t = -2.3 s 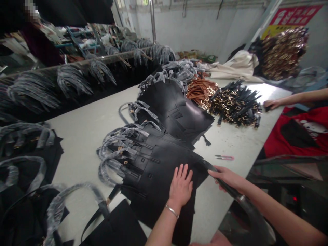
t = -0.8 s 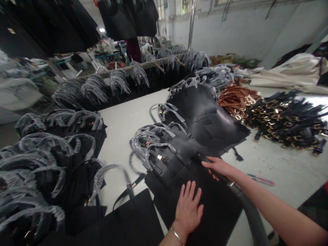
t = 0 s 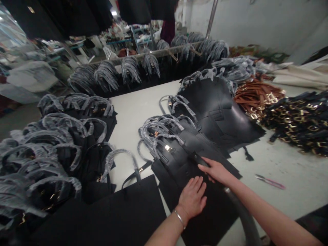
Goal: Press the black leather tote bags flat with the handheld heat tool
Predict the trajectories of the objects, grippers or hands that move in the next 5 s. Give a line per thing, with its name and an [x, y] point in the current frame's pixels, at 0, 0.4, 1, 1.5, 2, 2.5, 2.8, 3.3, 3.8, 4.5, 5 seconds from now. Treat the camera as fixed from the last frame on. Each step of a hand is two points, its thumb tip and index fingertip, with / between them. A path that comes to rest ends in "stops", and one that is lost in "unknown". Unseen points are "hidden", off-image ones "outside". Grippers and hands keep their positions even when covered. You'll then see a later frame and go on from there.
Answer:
black handheld heat tool with hose: [205, 166] [208, 176] [210, 182] [194, 190] [203, 181] [207, 178] [202, 196] [185, 196] [183, 195] [176, 197] [173, 195]
left hand: [207, 200]/[207, 185] [211, 201]/[210, 187] [213, 204]/[212, 194] [212, 201]/[213, 187] [215, 198]/[214, 189] [211, 194]/[214, 191] [166, 180]/[169, 177] [171, 181]/[170, 183] [159, 177]/[164, 179] [178, 208]/[181, 205] [178, 209]/[180, 207]
right hand: [200, 167]/[200, 159] [208, 181]/[207, 172] [207, 187]/[205, 176] [193, 197]/[190, 183] [202, 185]/[203, 174] [202, 182]/[205, 171] [201, 205]/[202, 188] [183, 201]/[183, 187] [181, 200]/[182, 187] [172, 202]/[176, 190] [168, 200]/[172, 187]

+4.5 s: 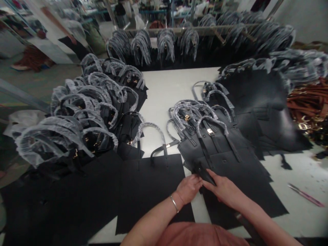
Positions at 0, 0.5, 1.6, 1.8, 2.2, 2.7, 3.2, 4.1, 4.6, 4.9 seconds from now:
black handheld heat tool with hose: [206, 176] [203, 174] [236, 156] [236, 155] [240, 162] [245, 176] [249, 186] [255, 195] [254, 184] [251, 189]
left hand: [201, 187]/[204, 185] [201, 187]/[203, 186] [215, 162]/[220, 156] [208, 139]/[215, 134] [214, 137]/[215, 139] [220, 151]/[217, 156] [227, 164]/[223, 164] [232, 179]/[229, 176] [232, 178]/[229, 174] [227, 178]/[227, 175]
right hand: [204, 179]/[205, 171] [200, 176]/[201, 168] [232, 154]/[230, 149] [230, 153]/[229, 147] [238, 163]/[235, 155] [249, 182]/[241, 169] [252, 184]/[238, 172] [257, 197]/[244, 182] [258, 188]/[247, 176] [255, 189]/[243, 177]

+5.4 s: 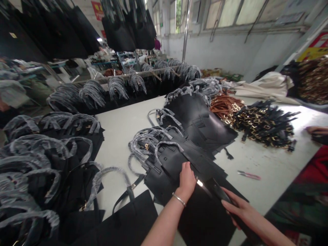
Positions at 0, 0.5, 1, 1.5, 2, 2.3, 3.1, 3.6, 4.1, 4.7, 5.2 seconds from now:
black handheld heat tool with hose: [224, 197] [214, 166] [234, 170] [298, 178] [227, 193] [205, 181] [194, 166] [191, 184] [187, 181] [185, 195] [171, 195]
black leather tote panel with wrapped handle and clasp strap: [197, 200] [197, 200] [200, 191] [223, 200] [193, 196] [192, 190] stops
left hand: [191, 173]/[190, 164] [193, 170]/[191, 165] [193, 167]/[192, 169] [186, 164]/[188, 179] [167, 181]/[159, 172] [199, 207]/[196, 190] [199, 207]/[197, 190] [198, 207]/[198, 194] [197, 209]/[199, 197] [198, 214]/[199, 213] [197, 214]/[199, 202]
right hand: [220, 197]/[219, 186] [209, 160]/[207, 157] [232, 171]/[230, 161] [289, 180]/[288, 168] [224, 197]/[222, 182] [201, 182]/[200, 173] [193, 167]/[192, 160] [187, 186]/[185, 178] [184, 184]/[182, 176] [186, 202]/[183, 189] [172, 207]/[170, 188]

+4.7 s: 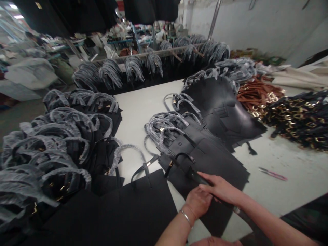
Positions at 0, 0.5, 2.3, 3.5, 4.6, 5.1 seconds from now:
black handheld heat tool with hose: [200, 180] [186, 177] [242, 199] [223, 173] [191, 178] [193, 174]
black leather tote panel with wrapped handle and clasp strap: [206, 178] [206, 178] [153, 216] [143, 219] stops
left hand: [209, 199]/[210, 198] [207, 198]/[210, 188] [130, 185]/[125, 179] [212, 188]/[209, 175] [214, 194]/[215, 185] [212, 187]/[217, 180]
right hand: [201, 186]/[197, 174] [186, 187]/[184, 171] [242, 203]/[239, 188] [222, 175]/[218, 165] [189, 179]/[185, 169] unknown

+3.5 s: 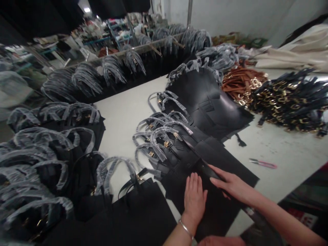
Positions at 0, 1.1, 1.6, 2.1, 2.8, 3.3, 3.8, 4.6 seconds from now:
black handheld heat tool with hose: [213, 175] [180, 186] [182, 181] [184, 177] [196, 174] [204, 173] [211, 185] [198, 195]
left hand: [205, 190]/[200, 176] [208, 196]/[209, 186] [206, 188]/[210, 180] [205, 194]/[207, 187] [169, 148]/[170, 143] [177, 156]/[179, 158] [175, 177]/[180, 181] [176, 181]/[182, 185]
right hand: [212, 178]/[208, 166] [177, 188]/[175, 175] unknown

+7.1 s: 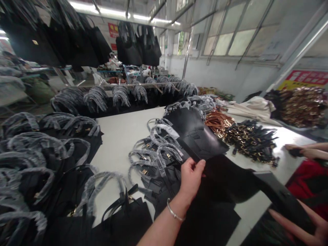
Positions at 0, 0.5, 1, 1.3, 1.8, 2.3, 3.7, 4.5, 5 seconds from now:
black handheld heat tool with hose: hidden hidden hidden [193, 208] [189, 203] [203, 188] [176, 218] [211, 180] [215, 187]
black leather tote panel with wrapped handle and gold clasp: [231, 181] [243, 185] [195, 216] stops
left hand: [206, 162]/[205, 167] [191, 162]/[194, 177] [157, 184]/[154, 180] [179, 212]/[182, 204] [179, 214]/[182, 208] [185, 219]/[186, 209] [191, 245]/[196, 237] [192, 171]/[193, 168] [196, 180]/[199, 180]

